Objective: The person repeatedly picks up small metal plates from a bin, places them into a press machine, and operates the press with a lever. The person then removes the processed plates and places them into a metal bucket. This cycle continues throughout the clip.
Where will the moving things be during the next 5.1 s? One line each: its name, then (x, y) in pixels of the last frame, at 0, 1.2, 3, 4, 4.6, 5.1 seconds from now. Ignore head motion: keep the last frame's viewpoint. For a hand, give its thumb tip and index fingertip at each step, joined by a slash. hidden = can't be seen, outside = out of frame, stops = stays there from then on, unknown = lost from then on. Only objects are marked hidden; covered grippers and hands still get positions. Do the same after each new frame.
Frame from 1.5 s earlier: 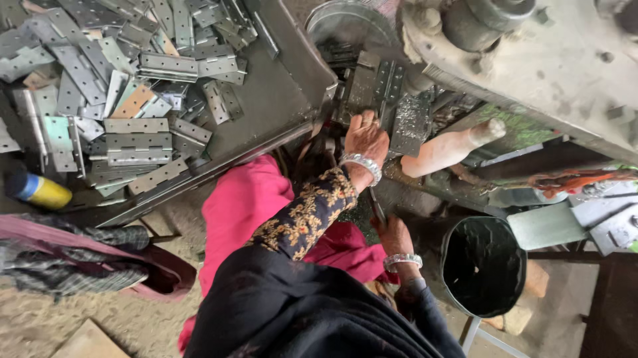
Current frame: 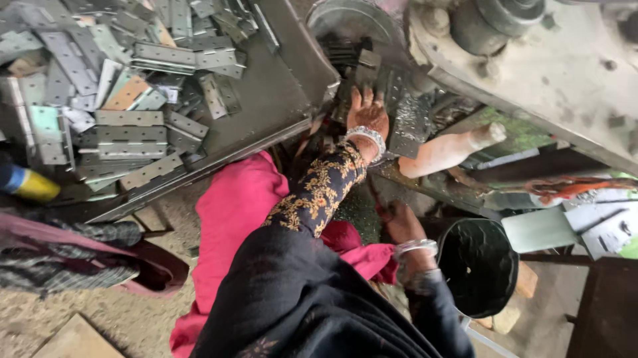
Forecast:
perforated steel hinge: (387, 92) (379, 135) (389, 97) (387, 88) stops
perforated steel hinge: (214, 53) (214, 53) (214, 53) (214, 53) (232, 68) (268, 82)
left hand: (379, 109)/(379, 89) (366, 156)/(362, 149) (360, 102)/(351, 96) (359, 137)/(360, 126) (260, 86)/(246, 77) (280, 78)/(280, 79)
right hand: (378, 208)/(383, 212) (373, 200)/(393, 183) (371, 209)/(380, 214) (398, 201)/(397, 199) (415, 176)/(431, 175) (382, 203)/(397, 193)

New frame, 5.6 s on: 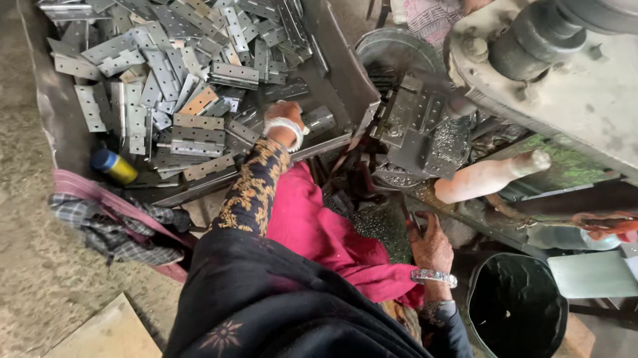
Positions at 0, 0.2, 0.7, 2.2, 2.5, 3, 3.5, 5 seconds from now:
press lever handle: (406, 211) (406, 212) (409, 213) (401, 232) (407, 219) (405, 226) (400, 228) (400, 229)
perforated steel hinge: (315, 120) (310, 115) (389, 137) (421, 133) (425, 120) (427, 115) (427, 110) (416, 138)
left hand: (305, 126)/(293, 112) (305, 124)/(291, 113) (386, 146)/(387, 145) (417, 155)/(416, 140) (418, 149)/(414, 143) (417, 143)/(419, 134) (419, 133)/(421, 120) (410, 160)/(408, 154)
right hand: (407, 224)/(422, 216) (408, 225)/(430, 217) (407, 223)/(426, 212) (404, 236)/(411, 244) (407, 234)/(411, 240) (409, 239)/(414, 244) (396, 235)/(407, 247) (397, 236)/(410, 245)

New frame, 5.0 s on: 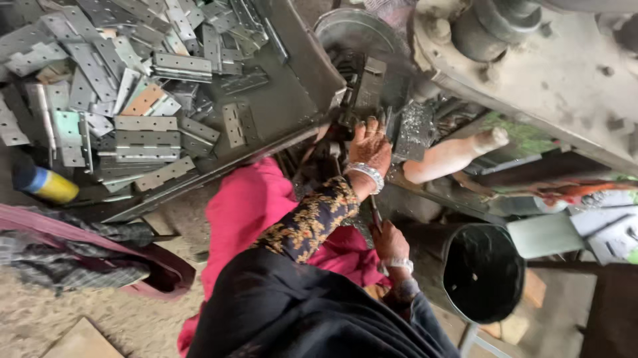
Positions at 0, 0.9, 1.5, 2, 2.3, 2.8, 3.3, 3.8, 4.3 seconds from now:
press lever handle: (375, 213) (378, 211) (385, 199) (388, 195) (388, 198) (386, 201) (379, 201) (384, 200) (385, 198)
perforated steel hinge: (383, 121) (390, 113) (395, 96) stops
perforated steel hinge: (239, 124) (239, 124) (239, 124) (239, 124) (240, 114) (245, 117) (334, 111) (377, 129) (383, 116)
left hand: (377, 143)/(375, 137) (379, 121)/(378, 100) (381, 118)/(381, 98) (343, 137)/(338, 133) (253, 116)/(242, 108) (262, 108)/(237, 82) (324, 132)/(328, 132) (378, 151)/(374, 145) (379, 139)/(376, 137)
right hand: (372, 220)/(384, 226) (379, 220)/(388, 220) (378, 214)/(391, 213) (390, 214)/(398, 208) (386, 214)/(401, 211) (384, 218)/(399, 204) (374, 216)/(390, 211) (378, 211)/(393, 205) (381, 217)/(387, 209)

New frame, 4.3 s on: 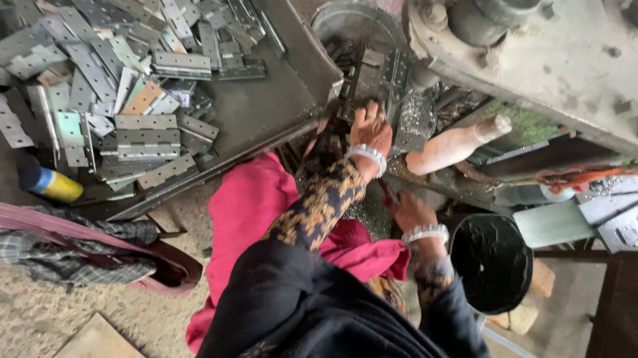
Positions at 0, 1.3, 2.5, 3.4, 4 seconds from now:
press lever handle: (388, 191) (382, 187) (377, 209) (376, 204) (379, 197)
perforated steel hinge: (384, 107) (388, 100) (390, 109) (391, 94) (395, 86)
left hand: (381, 131)/(378, 129) (376, 134)/(368, 129) (381, 141)/(377, 139) (384, 125)/(383, 110) (373, 136)/(370, 124)
right hand: (384, 209)/(390, 201) (382, 203)/(398, 199) (372, 216)/(383, 220) (372, 211)/(383, 216) (383, 211)/(404, 197)

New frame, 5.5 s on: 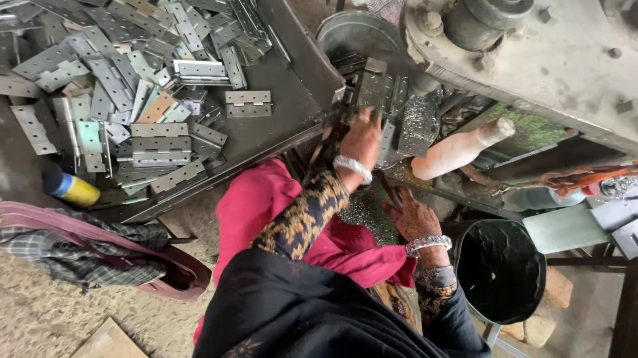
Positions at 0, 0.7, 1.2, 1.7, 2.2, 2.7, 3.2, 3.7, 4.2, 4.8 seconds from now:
press lever handle: (390, 193) (385, 214) (387, 207) (385, 206) (387, 197) (389, 191) (394, 192) (387, 200) (387, 202) (383, 207)
perforated steel hinge: (381, 137) (387, 120) (396, 106) (394, 100) (395, 100) (390, 112) (396, 102) (391, 113) (393, 103) (393, 97)
left hand: (381, 129)/(376, 122) (388, 139)/(386, 122) (385, 142)/(383, 132) (384, 138)/(384, 131) (385, 128)/(386, 120) (380, 145)/(384, 125) (395, 132)/(393, 131) (391, 138)/(383, 131) (390, 134)/(384, 126) (387, 129)/(385, 114)
right hand: (384, 204)/(402, 187) (386, 218)/(394, 225) (384, 215)/(391, 218) (386, 218)/(393, 221) (381, 219)/(393, 215) (391, 205)/(404, 198) (388, 199)/(404, 191) (384, 208)/(400, 210) (387, 217)/(395, 207) (380, 220)/(390, 221)

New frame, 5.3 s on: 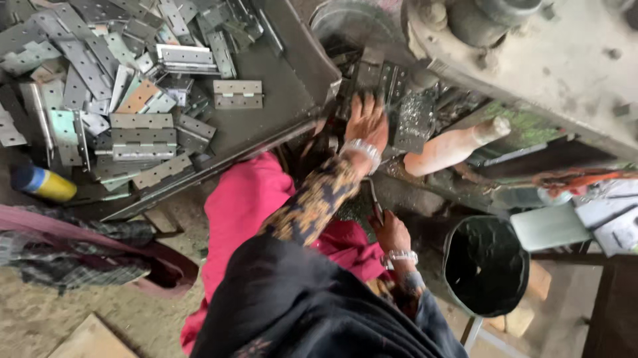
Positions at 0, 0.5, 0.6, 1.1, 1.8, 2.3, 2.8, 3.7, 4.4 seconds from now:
press lever handle: (376, 207) (392, 196) (392, 196) (392, 196) (384, 191) (384, 191) (382, 197) (373, 198) (386, 192)
perforated steel hinge: (238, 94) (245, 96) (244, 96) (269, 107) (339, 116) (381, 119) (384, 104) (387, 92) (389, 127)
left hand: (381, 122)/(376, 111) (245, 89)/(243, 81) (244, 87)/(241, 78) (280, 113)/(266, 86) (337, 122)/(335, 118) (375, 138)/(370, 139) (377, 132)/(374, 125) (382, 118)/(381, 102) (384, 136)/(389, 119)
right hand: (369, 220)/(379, 218) (425, 182)/(434, 182) (426, 184)/(433, 183) (409, 183)/(416, 181) (376, 201)/(391, 186) (375, 201)/(391, 194) (376, 211)/(386, 214) (378, 216)/(380, 216) (406, 176)/(419, 172)

